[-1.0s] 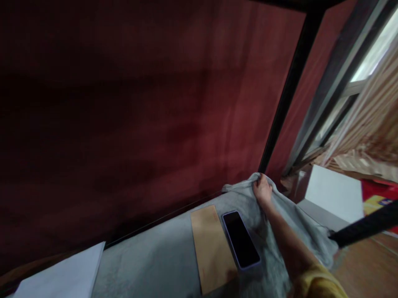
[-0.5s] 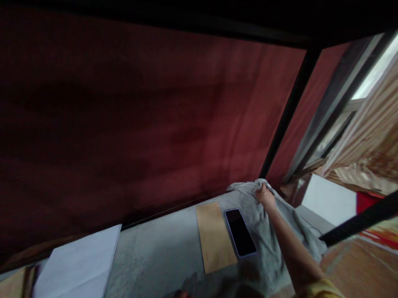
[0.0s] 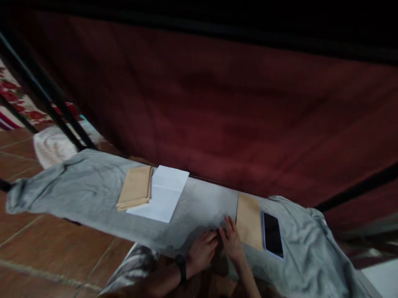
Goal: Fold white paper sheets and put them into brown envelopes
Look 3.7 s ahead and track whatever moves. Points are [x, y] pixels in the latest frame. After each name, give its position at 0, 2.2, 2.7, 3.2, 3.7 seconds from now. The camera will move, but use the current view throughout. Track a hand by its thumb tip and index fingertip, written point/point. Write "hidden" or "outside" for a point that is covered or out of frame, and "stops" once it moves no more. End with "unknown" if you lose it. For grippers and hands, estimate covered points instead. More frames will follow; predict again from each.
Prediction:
white paper sheet: [162, 194] [206, 214] stops
left hand: [213, 247]/[220, 246] [198, 238]/[199, 223] [204, 233]/[208, 219] [192, 224]/[190, 210] [212, 204]/[215, 194]

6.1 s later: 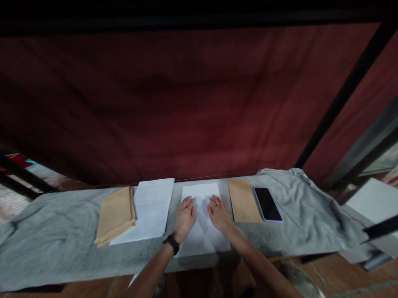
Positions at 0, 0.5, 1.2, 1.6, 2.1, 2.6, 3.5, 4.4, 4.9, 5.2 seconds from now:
left hand: [192, 208]/[193, 201] [199, 199]/[201, 192] [190, 196]/[187, 189] [197, 210]/[197, 199] [192, 218]/[189, 205] [196, 236]/[192, 220] [193, 244]/[190, 228] [211, 208]/[211, 199] [204, 191]/[203, 183] [217, 201]/[221, 195]
right hand: [210, 207]/[210, 200] [202, 199]/[202, 192] [211, 193]/[217, 186] [202, 208]/[203, 198] [210, 212]/[214, 200] [213, 230]/[215, 215] [210, 239]/[213, 221] [210, 223]/[211, 210] stops

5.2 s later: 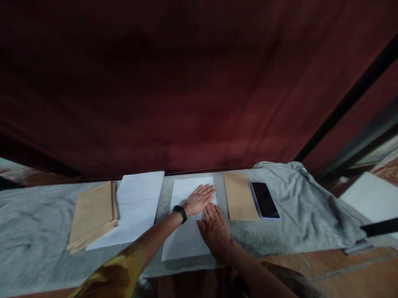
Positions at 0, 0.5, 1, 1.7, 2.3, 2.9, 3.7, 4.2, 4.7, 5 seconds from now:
left hand: [211, 198]/[215, 191] [211, 191]/[213, 182] [190, 199]/[189, 189] [196, 266]/[202, 243] [195, 276]/[204, 253] [176, 266]/[180, 246] [165, 245]/[170, 241] [160, 227]/[161, 224] [171, 225]/[171, 213] [171, 226]/[168, 211]
right hand: [200, 222]/[203, 208] [203, 227]/[199, 215] [206, 226]/[204, 212] [206, 229]/[204, 213] [205, 243]/[201, 226] [212, 239]/[210, 222] [223, 230]/[211, 220] [215, 220]/[215, 226] [218, 219]/[218, 212] [220, 220]/[220, 204]

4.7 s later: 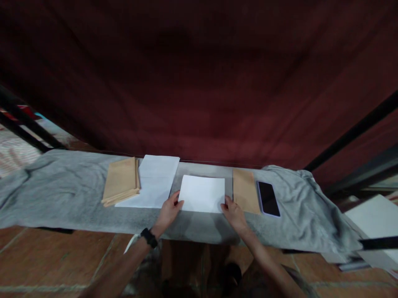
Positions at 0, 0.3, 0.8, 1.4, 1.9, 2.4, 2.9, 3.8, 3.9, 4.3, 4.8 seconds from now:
left hand: [183, 201]/[183, 192] [183, 202]/[181, 190] [182, 203]/[185, 194] [205, 204]/[207, 193] [202, 200]/[203, 188] [204, 199]/[204, 189] [204, 199]/[204, 189] [203, 198]/[203, 188] [203, 198]/[205, 187] [196, 196]/[196, 185] [195, 196]/[192, 185]
right hand: [223, 205]/[223, 200] [224, 207]/[226, 193] [223, 209]/[221, 200] [209, 203]/[208, 192] [205, 200]/[204, 191] [208, 196]/[210, 186] [211, 197]/[214, 187] [211, 198]/[214, 187] [208, 200]/[209, 190] [208, 201]/[210, 190] [209, 202]/[212, 191]

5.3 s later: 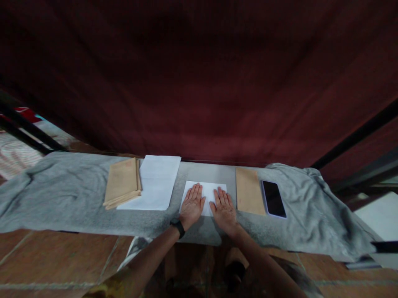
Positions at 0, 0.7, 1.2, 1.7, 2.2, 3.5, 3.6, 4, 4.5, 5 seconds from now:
right hand: [213, 203]/[215, 191] [210, 203]/[212, 191] [213, 200]/[212, 189] [213, 197]/[217, 186] [207, 201]/[206, 190] [206, 215]/[206, 200] [207, 215]/[209, 200] [215, 215]/[221, 200] [216, 211]/[221, 198] [207, 199]/[206, 190]

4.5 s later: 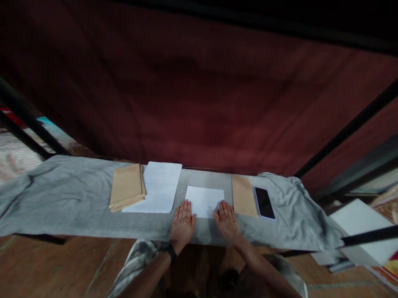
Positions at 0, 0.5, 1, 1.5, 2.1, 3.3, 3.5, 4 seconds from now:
left hand: [193, 217]/[190, 203] [204, 204]/[206, 194] [198, 197]/[196, 188] [194, 198]/[192, 188] [197, 204]/[193, 193] [196, 205]/[192, 195] [194, 203]/[191, 193] [205, 199]/[207, 190]
right hand: [216, 214]/[220, 202] [207, 203]/[206, 195] [210, 198]/[216, 189] [213, 201]/[219, 192] [210, 205]/[214, 195] [212, 206]/[216, 195] [215, 204]/[220, 194] [209, 199]/[209, 192]

